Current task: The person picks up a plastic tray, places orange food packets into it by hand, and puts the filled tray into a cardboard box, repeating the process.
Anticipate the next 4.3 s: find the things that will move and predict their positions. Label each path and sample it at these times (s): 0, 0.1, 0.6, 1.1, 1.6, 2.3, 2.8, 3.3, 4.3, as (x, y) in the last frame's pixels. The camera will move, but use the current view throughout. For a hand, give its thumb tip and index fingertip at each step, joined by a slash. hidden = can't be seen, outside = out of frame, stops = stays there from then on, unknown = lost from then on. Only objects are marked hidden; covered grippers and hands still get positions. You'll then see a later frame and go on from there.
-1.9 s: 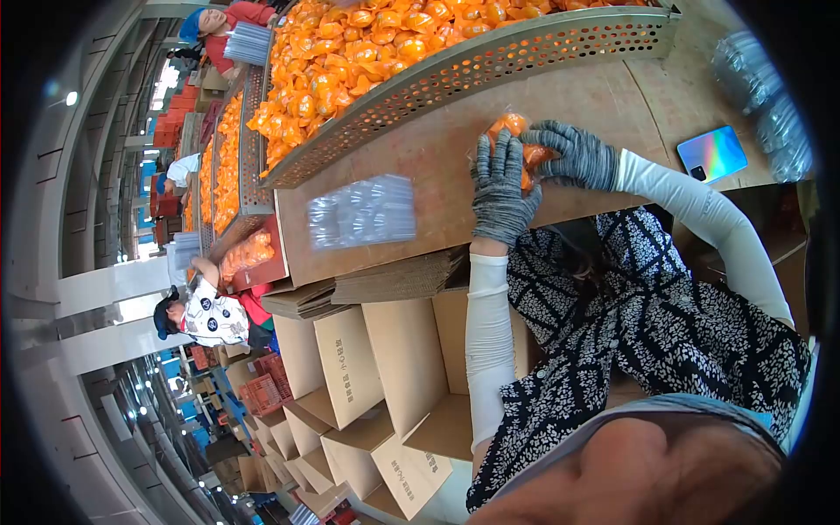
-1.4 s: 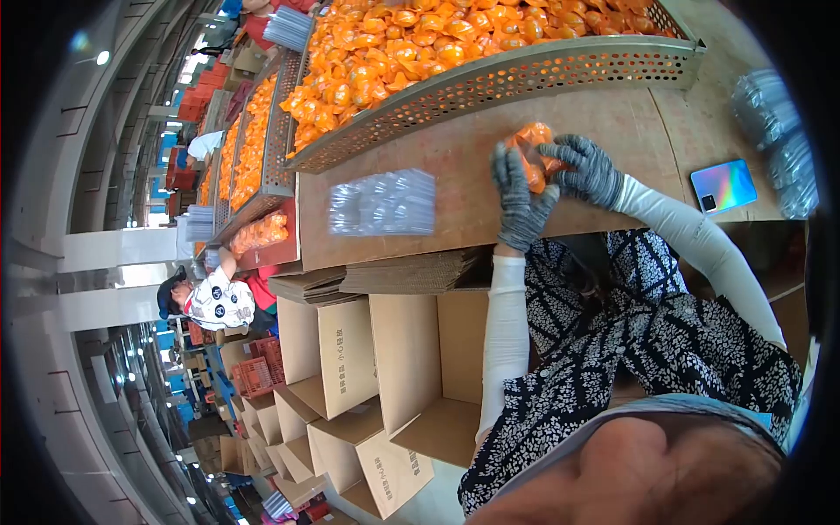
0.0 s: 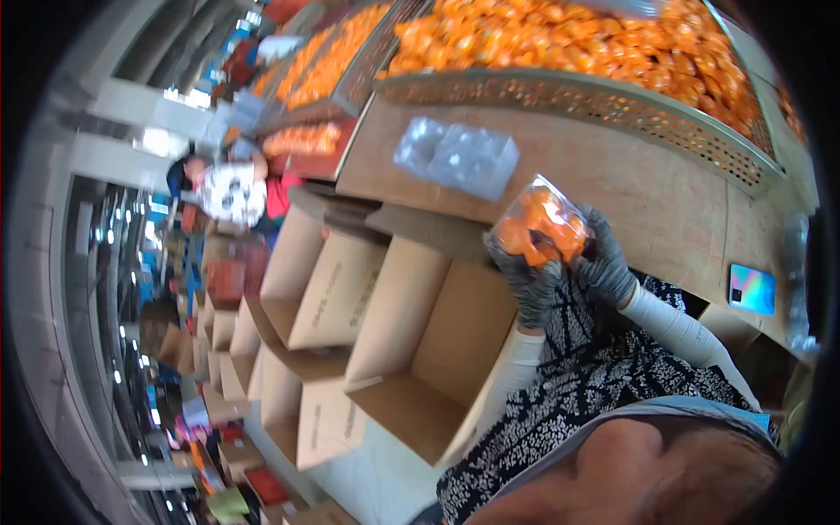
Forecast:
clear plastic tray of orange packets: (541, 226) (492, 249) (473, 303) (460, 282) (455, 274) (465, 279) stops
stack of clear plastic trays: (457, 157) (457, 157) (457, 157) (457, 157) (454, 159) (494, 177) (504, 174) stops
left hand: (557, 255)/(510, 224) (501, 275)/(463, 250) (465, 301)/(465, 301) (481, 287)/(478, 287) (451, 271)/(443, 263) (529, 242)/(491, 217) (572, 231)/(556, 208) (611, 209)/(608, 187) (623, 220)/(612, 182)
right hand: (577, 254)/(587, 209) (550, 271)/(546, 225) (568, 246)/(559, 230) (562, 245)/(555, 233) (506, 172)/(494, 166) (528, 214)/(511, 201) (640, 246)/(625, 232) (651, 125)/(646, 110) (661, 79)/(654, 55)

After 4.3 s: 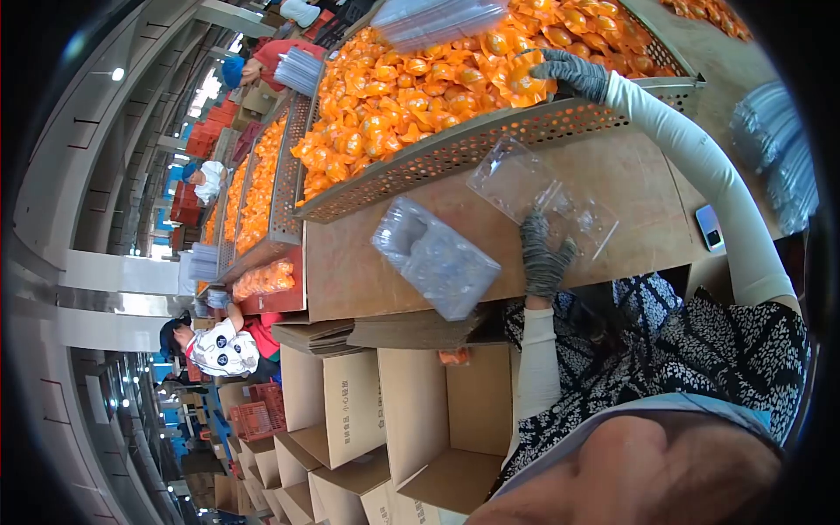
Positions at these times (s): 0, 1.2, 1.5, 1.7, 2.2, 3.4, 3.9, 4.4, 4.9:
clear plastic clamshell tray: (543, 201) (550, 213) (550, 209) (562, 209) (558, 207) (580, 220) (574, 220) (575, 216) (568, 210)
orange food packet: (530, 74) (546, 222) (544, 214) (562, 204) (559, 213) (596, 233) (574, 223) (577, 222) (566, 219)
left hand: (568, 241)/(540, 212) (560, 226)/(537, 201) (550, 214)/(531, 196) (566, 212)/(547, 191) (570, 227)/(539, 188) (607, 257)/(585, 205) (598, 226)/(566, 211) (601, 229)/(572, 211) (593, 223)/(561, 207)
right hand: (535, 82)/(517, 60) (558, 236)/(549, 204) (563, 197)/(544, 180) (495, 62)/(499, 54) (511, 67)/(511, 61) (589, 196)/(578, 176) (597, 198)/(593, 177) (598, 203)/(578, 180) (589, 207)/(572, 183)

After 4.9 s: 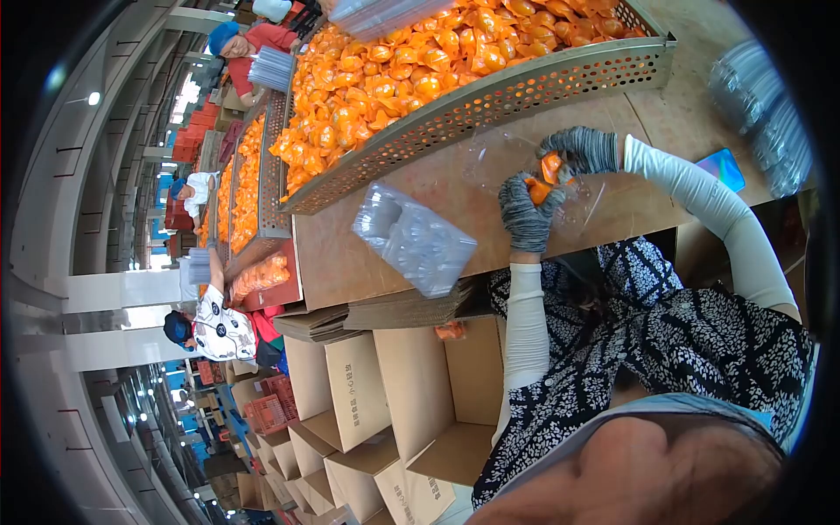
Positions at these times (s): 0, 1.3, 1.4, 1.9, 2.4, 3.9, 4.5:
orange food packet: (551, 167) (548, 176) (547, 174) (545, 172) (547, 172) (543, 178) (537, 177)
orange food packet: hidden (471, 41) (518, 93) (557, 212) hidden (553, 218) (551, 219)
orange food packet: hidden hidden hidden hidden hidden (559, 68) (564, 205)
left hand: (565, 193)/(531, 178) (553, 191)/(544, 172) (548, 189)/(544, 173) (545, 185)/(542, 174) (568, 209)/(544, 172) (572, 223)/(542, 182) (571, 224)/(538, 180)
right hand: (560, 176)/(540, 154) (478, 55)/(463, 29) (527, 109)/(513, 67) (577, 227)/(556, 209) (565, 225)/(547, 211) (582, 69)/(556, 67) (584, 215)/(555, 186)

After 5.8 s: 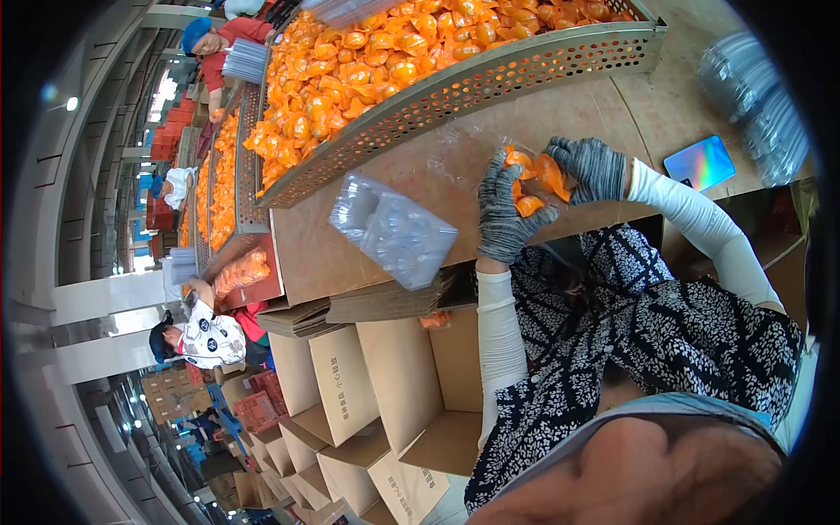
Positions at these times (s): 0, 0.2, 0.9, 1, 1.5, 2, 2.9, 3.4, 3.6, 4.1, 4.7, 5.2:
clear plastic clamshell tray: (509, 171) (510, 171) (507, 168) (506, 167) (530, 181) (528, 187) (516, 185) (515, 180) (513, 177) (514, 180) (511, 175) (506, 170)
left hand: (556, 215)/(520, 167) (557, 212)/(524, 166) (551, 200)/(528, 178) (550, 199)/(528, 179) (551, 205)/(532, 180) (541, 214)/(499, 185) (533, 208)/(480, 189) (528, 210)/(491, 185) (527, 203)/(491, 185) (535, 211)/(497, 183) (531, 205)/(492, 179) (500, 201)/(472, 177)
right hand: (560, 199)/(543, 158) (558, 201)/(544, 166) (550, 165)/(528, 148) (517, 139)/(506, 124) (554, 178)/(506, 142) (548, 194)/(526, 149) (539, 207)/(525, 169) (538, 190)/(531, 164) (537, 194)/(531, 170) (545, 212)/(537, 198) (539, 209)/(522, 192) (529, 200)/(508, 188)

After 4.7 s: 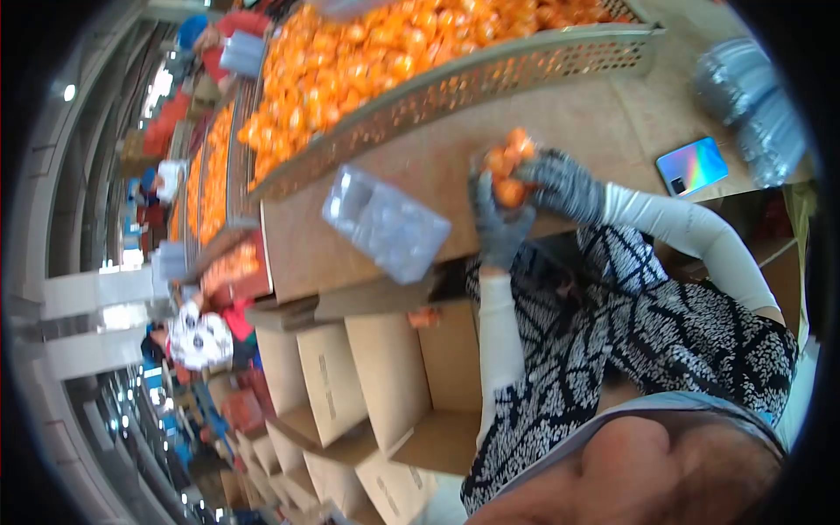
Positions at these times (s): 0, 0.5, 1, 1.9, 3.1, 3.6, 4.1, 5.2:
stack of clear plastic trays: (386, 223) (386, 223) (386, 223) (386, 223) (386, 223) (386, 223) (386, 223) (387, 189)
clear plastic clamshell tray: (509, 169) (510, 163) (514, 168) (512, 166) (430, 365) (432, 345) (419, 346) (426, 348)
left hand: (529, 201)/(490, 172) (497, 195)/(469, 171) (500, 159)/(493, 140) (483, 177)/(483, 186) (435, 376)/(437, 368) (443, 345)/(441, 348) (436, 341)/(430, 339) (414, 253)/(400, 251)
right hand: (537, 204)/(520, 187) (527, 196)/(506, 182) (531, 195)/(507, 182) (529, 144)/(521, 135) (504, 253)/(493, 247) (499, 243)/(495, 241) (467, 258)/(459, 251) (432, 210)/(400, 207)

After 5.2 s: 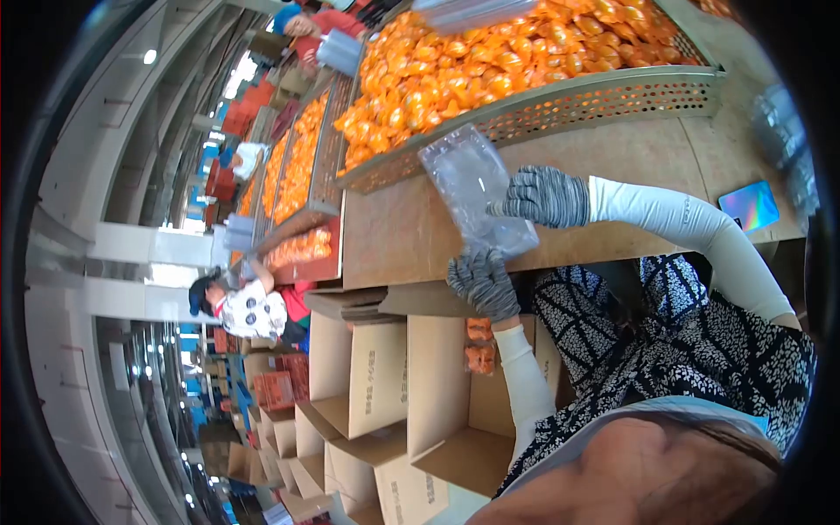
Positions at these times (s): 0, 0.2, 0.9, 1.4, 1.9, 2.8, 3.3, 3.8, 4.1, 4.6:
stack of clear plastic trays: (478, 194) (505, 193) (462, 207) stops
clear plastic clamshell tray: hidden hidden (587, 192) (594, 199) (628, 202) (593, 185) (583, 189) (584, 185) (597, 186) (594, 188)
orange food packet: hidden hidden hidden hidden hidden (514, 41) (588, 209) (596, 206) (593, 205) hidden
left hand: (496, 254)/(483, 250) (525, 252)/(499, 244) (559, 243)/(537, 222) (595, 235)/(573, 202) (604, 233)/(601, 206) (600, 229)/(574, 202) (602, 228)/(569, 204) (608, 202)/(585, 184) (601, 203)/(590, 191) (601, 205)/(594, 187)
right hand: (521, 214)/(494, 206) (526, 153)/(504, 144) (640, 259)/(620, 254) (518, 83)/(491, 78) (529, 90)/(486, 93) (520, 69)/(505, 54) (596, 223)/(587, 197) (598, 221)/(591, 205) (555, 105)/(542, 103) (512, 70)/(510, 57)

